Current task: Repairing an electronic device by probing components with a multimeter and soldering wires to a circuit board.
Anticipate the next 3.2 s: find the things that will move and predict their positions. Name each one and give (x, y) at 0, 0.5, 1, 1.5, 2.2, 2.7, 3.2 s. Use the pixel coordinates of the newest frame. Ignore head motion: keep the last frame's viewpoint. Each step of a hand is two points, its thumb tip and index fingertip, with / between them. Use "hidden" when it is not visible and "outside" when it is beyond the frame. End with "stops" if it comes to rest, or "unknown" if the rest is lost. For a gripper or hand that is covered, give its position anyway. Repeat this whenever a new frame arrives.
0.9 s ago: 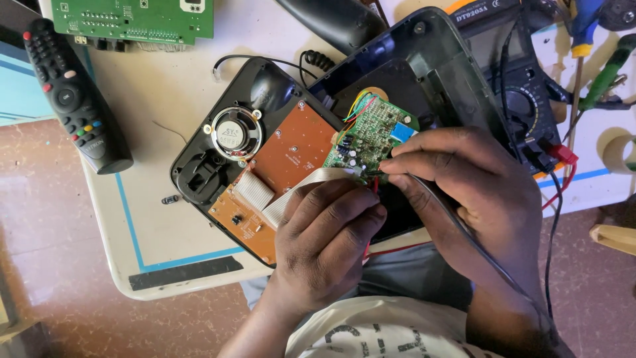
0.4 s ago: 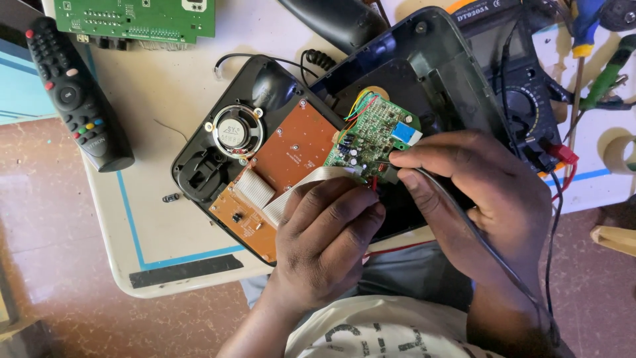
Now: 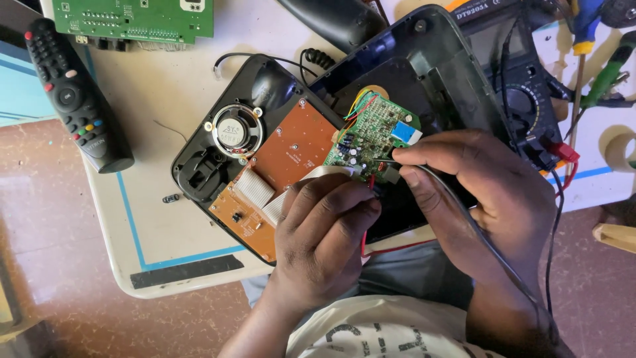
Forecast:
red multimeter probe: (371, 184) (371, 183) (371, 182) (369, 184) (370, 184) (365, 198) (401, 289)
black multimeter probe: (410, 165) (414, 166) (414, 167) (404, 173) (412, 170) (428, 164) (415, 258)
left hand: (364, 207)/(373, 211) (364, 201)/(370, 207) (364, 201)/(370, 207) (362, 204)/(367, 209) (359, 204)/(367, 212) (352, 206)/(363, 217) (385, 282)/(391, 277)
right hand: (407, 164)/(397, 152) (409, 165)/(399, 154) (408, 163)/(399, 153) (396, 168)/(386, 161) (403, 164)/(394, 159) (424, 158)/(416, 152) (427, 304)/(403, 284)

